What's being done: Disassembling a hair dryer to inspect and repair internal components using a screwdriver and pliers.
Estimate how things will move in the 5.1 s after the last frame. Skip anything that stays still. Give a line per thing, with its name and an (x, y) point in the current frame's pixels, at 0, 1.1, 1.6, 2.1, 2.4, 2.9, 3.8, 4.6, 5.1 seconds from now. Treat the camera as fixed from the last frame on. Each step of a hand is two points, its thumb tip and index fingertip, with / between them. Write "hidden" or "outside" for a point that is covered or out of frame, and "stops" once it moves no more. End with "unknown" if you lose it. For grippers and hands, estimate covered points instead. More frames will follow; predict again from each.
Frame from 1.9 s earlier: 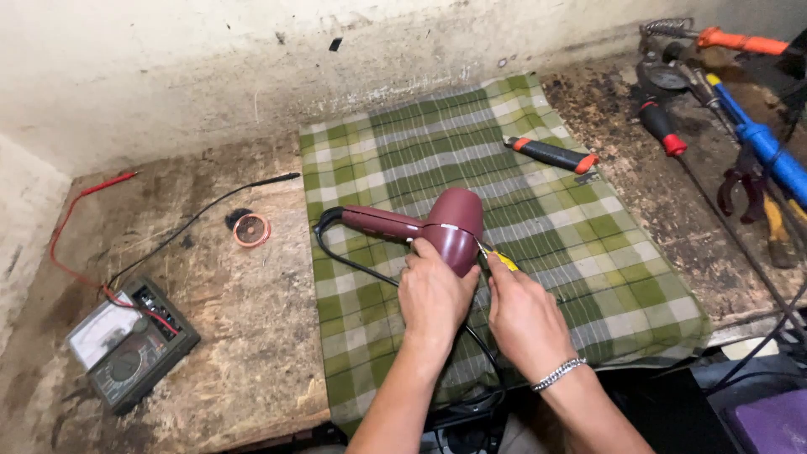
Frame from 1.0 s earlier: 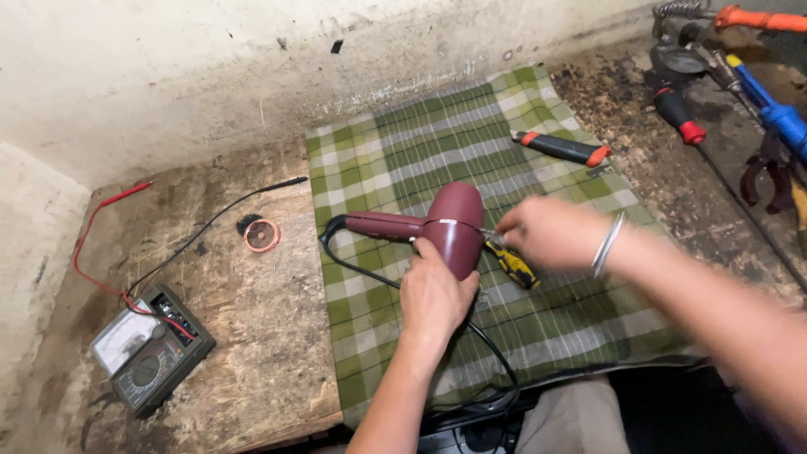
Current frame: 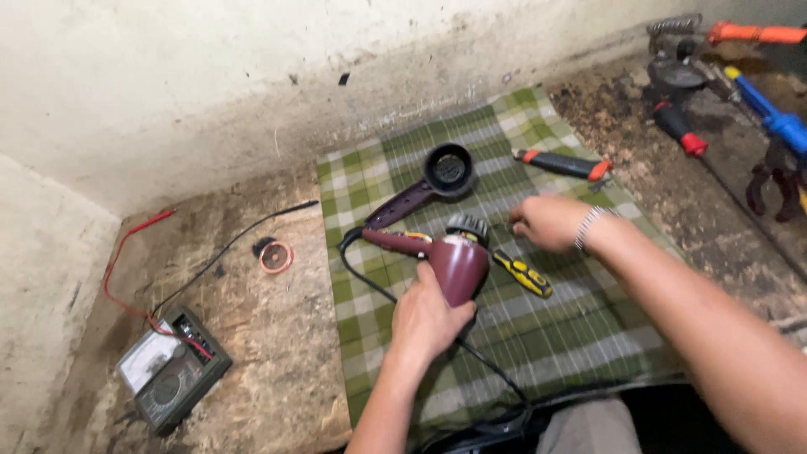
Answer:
maroon hair dryer body: (456, 261) (463, 281) (459, 250) (422, 190) (428, 217) (405, 224) (396, 218) (379, 217) (381, 217)
left hand: (469, 307)/(429, 275) (486, 321)/(423, 278) (404, 234)/(467, 255) (395, 218)/(379, 193) (419, 256)/(396, 177) (413, 256)/(378, 195) (416, 241)/(371, 189) (387, 240)/(344, 184) (386, 243)/(344, 185)
right hand: (513, 229)/(515, 231) (469, 318)/(483, 240) (491, 217)/(431, 209) (448, 214)/(456, 152) (440, 226)/(444, 169) (478, 191)/(479, 162) (486, 206)/(474, 178) (424, 251)/(408, 247) (421, 261)/(408, 255)

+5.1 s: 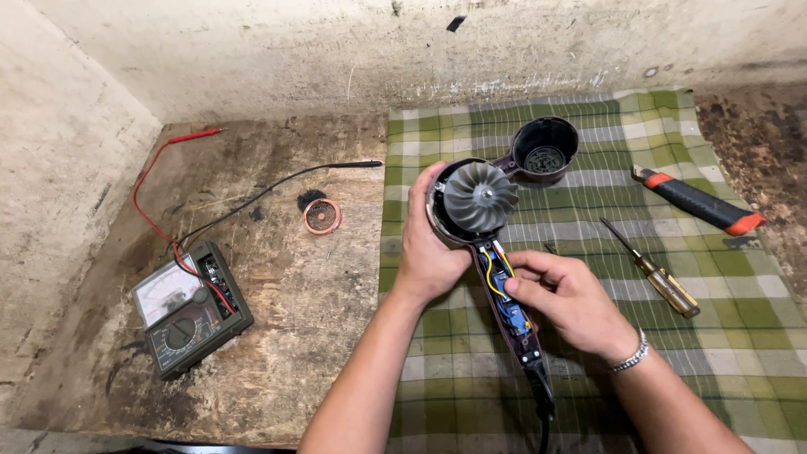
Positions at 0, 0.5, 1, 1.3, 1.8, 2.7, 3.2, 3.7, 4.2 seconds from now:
maroon hair dryer body: (472, 214) (468, 212) (461, 207) (456, 203) (489, 219) (506, 233) (512, 240) (506, 251) (506, 251)
left hand: (467, 247)/(440, 164) (460, 245)/(432, 156) (454, 242)/(422, 154) (457, 232)/(414, 152) (478, 253)/(458, 168) (492, 270)/(492, 185) (490, 276)/(492, 190) (530, 275)/(516, 203) (539, 268)/(505, 213)
right hand: (507, 283)/(490, 268) (522, 288)/(491, 264) (510, 313)/(481, 263) (513, 318)/(484, 254) (528, 266)/(532, 231) (544, 260)/(584, 185) (531, 266)/(561, 206) (541, 269)/(535, 241) (563, 261)/(549, 233)

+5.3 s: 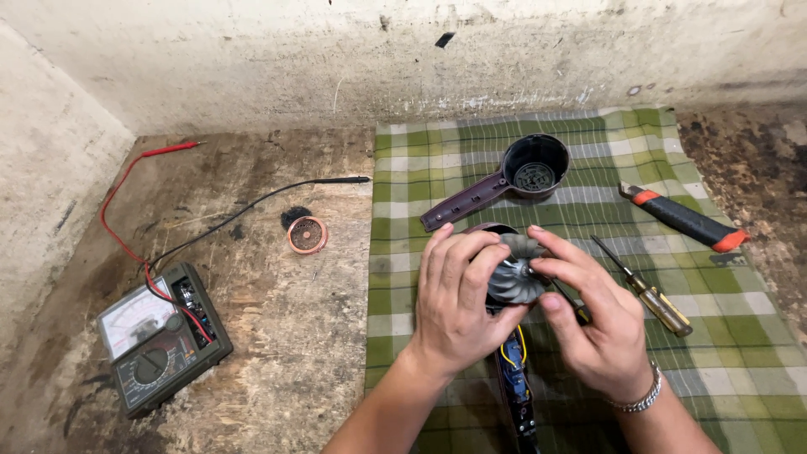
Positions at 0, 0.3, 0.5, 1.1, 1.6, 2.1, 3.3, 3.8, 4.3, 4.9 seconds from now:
maroon hair dryer body: (504, 280) (511, 279) (511, 277) (484, 292) (485, 294) (484, 291) (523, 275) (509, 299) (498, 303) (497, 303)
dark-handled long-nose pliers: hidden hidden hidden hidden hidden hidden outside hidden hidden (602, 369)
left hand: (529, 285)/(502, 250) (527, 287)/(514, 250) (537, 305)/(507, 217) (506, 328)/(478, 258) (506, 322)/(476, 264) (510, 314)/(471, 262) (557, 279)/(531, 226) (554, 313)/(511, 252) (543, 308)/(513, 253) (528, 305)/(511, 253)
right hand: (549, 297)/(535, 265) (538, 298)/(544, 265) (552, 291)/(569, 273) (526, 266)/(519, 214) (503, 304)/(502, 240) (501, 297)/(499, 233) (608, 249)/(617, 226) outside unknown

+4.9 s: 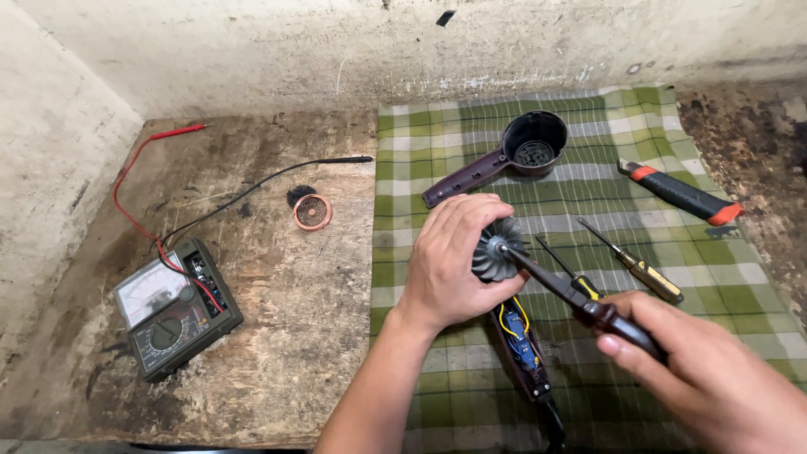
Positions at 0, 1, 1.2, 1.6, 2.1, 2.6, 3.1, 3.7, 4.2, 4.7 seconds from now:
dark-handled long-nose pliers: (593, 311) (587, 291) (590, 288) (586, 288) (585, 289) (580, 300) (573, 294) (583, 279) (612, 297) (632, 303)
right hand: (606, 347)/(597, 331) (602, 320)/(582, 295) (605, 320)/(585, 295) (597, 319)/(581, 291) (590, 317)/(579, 293) (576, 324)/(580, 305) (570, 317)/(573, 301) (585, 307)/(576, 285) (617, 321)/(606, 300) (638, 328)/(630, 308)

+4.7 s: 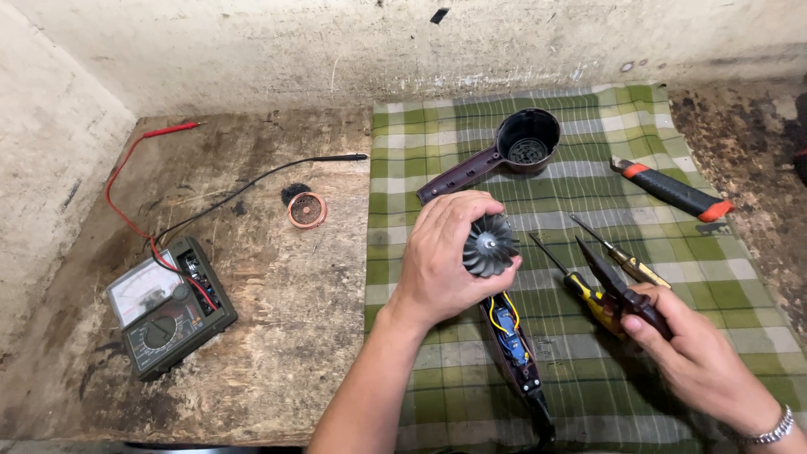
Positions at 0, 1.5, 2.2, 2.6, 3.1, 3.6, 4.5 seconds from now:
maroon hair dryer body: (487, 256) (490, 257) (492, 261) (504, 253) stops
dark-handled long-nose pliers: (625, 298) (692, 266) stops
left hand: (523, 257)/(499, 211) (535, 270)/(497, 210) (541, 271)/(494, 212) (530, 273)/(500, 187) (529, 268)/(494, 183) (506, 264)/(489, 182) (517, 270)/(493, 195)
right hand: (632, 323)/(624, 303) (685, 280)/(707, 274) (679, 285)/(701, 276) (682, 285)/(705, 277) (558, 282)/(571, 223) (488, 281)/(502, 192) (546, 278)/(552, 181)

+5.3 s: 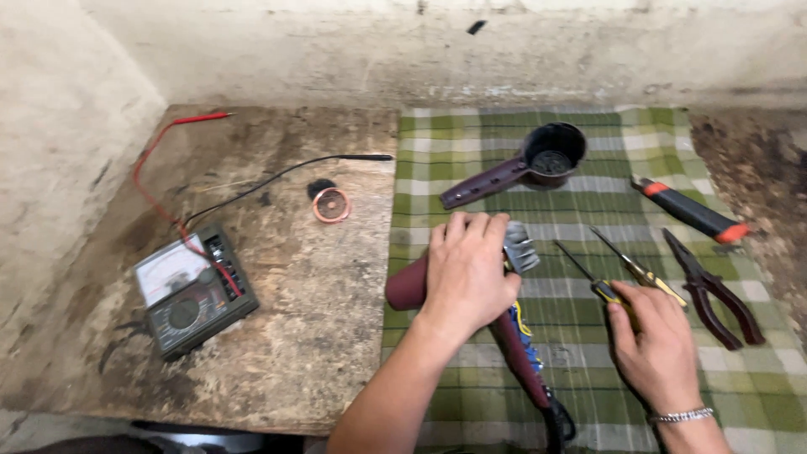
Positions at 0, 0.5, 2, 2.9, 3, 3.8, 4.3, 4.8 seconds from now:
yellow and black screwdriver: (610, 298) (622, 304) (687, 306) (687, 306) (687, 306) (626, 316) (609, 312) (609, 312)
amber-handled screwdriver: (654, 282) (654, 282) (651, 278) (617, 301) (617, 301) (611, 306) (618, 301) (616, 270)
dark-handled long-nose pliers: (702, 280) (702, 280) (702, 280) (653, 289) (677, 292) (623, 281) (663, 276) (664, 276)
left hand: (509, 273)/(504, 217) (502, 279)/(504, 219) (512, 285)/(492, 231) (506, 275)/(473, 228) (506, 274)/(474, 229) (504, 273)/(477, 226) (508, 277)/(481, 223) (523, 298)/(488, 226)
right hand: (616, 306)/(616, 286) (606, 314)/(614, 285) (656, 294)/(667, 279) (659, 302)/(689, 284) (679, 302)/(706, 284) (605, 318)/(611, 296) (643, 302)/(644, 283) (608, 313)/(612, 286)

